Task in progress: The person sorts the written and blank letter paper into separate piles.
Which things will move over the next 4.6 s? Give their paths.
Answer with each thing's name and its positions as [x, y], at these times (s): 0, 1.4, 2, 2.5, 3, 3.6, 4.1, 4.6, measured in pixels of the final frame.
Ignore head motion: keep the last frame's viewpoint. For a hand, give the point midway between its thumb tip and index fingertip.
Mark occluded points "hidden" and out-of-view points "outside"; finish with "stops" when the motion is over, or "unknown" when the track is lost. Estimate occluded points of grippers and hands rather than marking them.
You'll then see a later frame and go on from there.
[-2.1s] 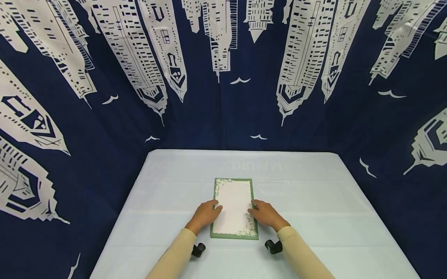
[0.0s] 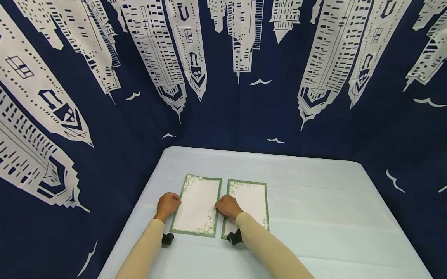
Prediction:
written green-bordered letter paper: [247, 206] [248, 211] [283, 207] [303, 220] [300, 220] stops
left hand: [185, 201] [235, 201] [266, 203] [287, 214] [280, 212] [239, 204] [243, 205] [232, 200]
right hand: [223, 208] [272, 206] [312, 207] [331, 218] [327, 217] [273, 211] [273, 210] [271, 205]

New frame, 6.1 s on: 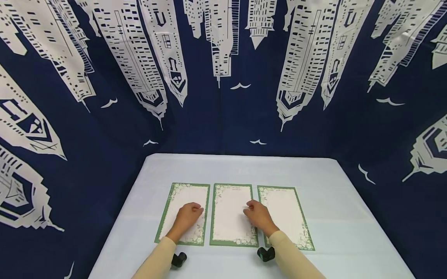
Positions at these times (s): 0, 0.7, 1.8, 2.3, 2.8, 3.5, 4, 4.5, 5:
written green-bordered letter paper: [233, 213] [233, 213] [279, 212] [285, 218] stops
blank green-bordered letter paper: hidden hidden [235, 211] [235, 211] [235, 211] [235, 211] [237, 214] [236, 216] [216, 208]
left hand: [207, 207] [223, 208] [264, 205] [271, 210] [259, 204] [222, 204] [224, 203] [222, 203] [201, 199]
right hand: [249, 207] [256, 211] [304, 207] [311, 214] [301, 208] [257, 207] [258, 206] [258, 205] [240, 197]

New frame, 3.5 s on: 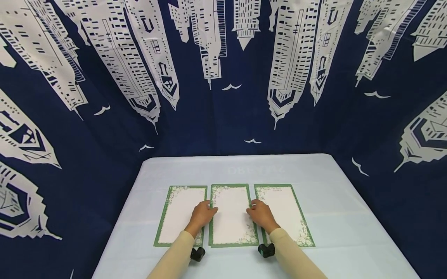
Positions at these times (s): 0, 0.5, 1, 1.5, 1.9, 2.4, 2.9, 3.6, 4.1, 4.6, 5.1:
blank green-bordered letter paper: [232, 214] [231, 213] [231, 215] [211, 208] [184, 210] [182, 214] stops
left hand: [218, 204] [220, 203] [217, 203] [197, 200] [173, 201] [170, 205] [174, 201] [219, 205] [224, 207] [222, 205] [219, 203]
right hand: [253, 205] [253, 205] [254, 203] [235, 196] [211, 197] [207, 201] [221, 200] [257, 205] [254, 208] stops

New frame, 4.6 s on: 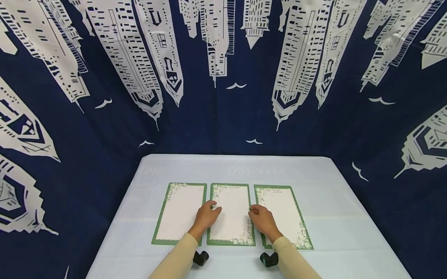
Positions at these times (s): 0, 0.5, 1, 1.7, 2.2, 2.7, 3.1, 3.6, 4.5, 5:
written green-bordered letter paper: [230, 213] [232, 213] [245, 213] [285, 214] [282, 216] stops
blank green-bordered letter paper: hidden hidden [231, 213] [231, 213] [231, 213] [231, 213] [231, 213] [231, 213] [230, 212] [210, 207]
left hand: [223, 205] [221, 202] [228, 205] [266, 207] [265, 211] [247, 205] [219, 203] [219, 208] [216, 204] [195, 201]
right hand: [255, 209] [255, 207] [268, 203] [308, 207] [308, 211] [294, 207] [265, 208] [253, 211] [254, 206] [235, 202]

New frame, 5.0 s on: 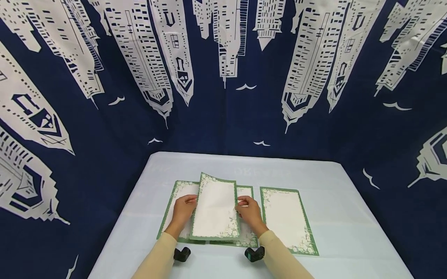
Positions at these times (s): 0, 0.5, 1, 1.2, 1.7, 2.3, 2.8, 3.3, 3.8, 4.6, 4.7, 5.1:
blank green-bordered letter paper: [216, 207] [187, 210] [185, 212] [185, 212] [189, 212] stops
written green-bordered letter paper: [244, 225] [244, 225] [244, 225] [244, 225] [244, 225] [244, 225] [239, 217] [240, 217] [255, 215] [289, 219] stops
left hand: [202, 199] [175, 201] [173, 203] [172, 202] [204, 200] [226, 207] [225, 206] [225, 206] [237, 201] [270, 206] [271, 207] [272, 209]
right hand: [241, 202] [214, 207] [209, 212] [209, 212] [231, 207] [256, 210] [258, 209] [260, 209] [274, 204] [312, 210] stops

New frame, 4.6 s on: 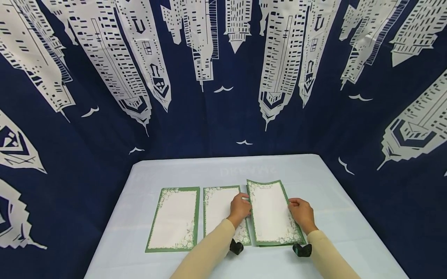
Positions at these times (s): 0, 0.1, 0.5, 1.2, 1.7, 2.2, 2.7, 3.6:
blank green-bordered letter paper: [223, 212] [223, 212] [223, 212] [223, 212] [223, 212] [215, 213] [218, 217] [196, 209]
left hand: [255, 202] [256, 203] [257, 205] [236, 201] [214, 205] [214, 207] [212, 207] [187, 201]
right hand: [294, 202] [295, 203] [294, 204] [278, 202] [248, 208] [243, 210] [247, 210] [228, 200]

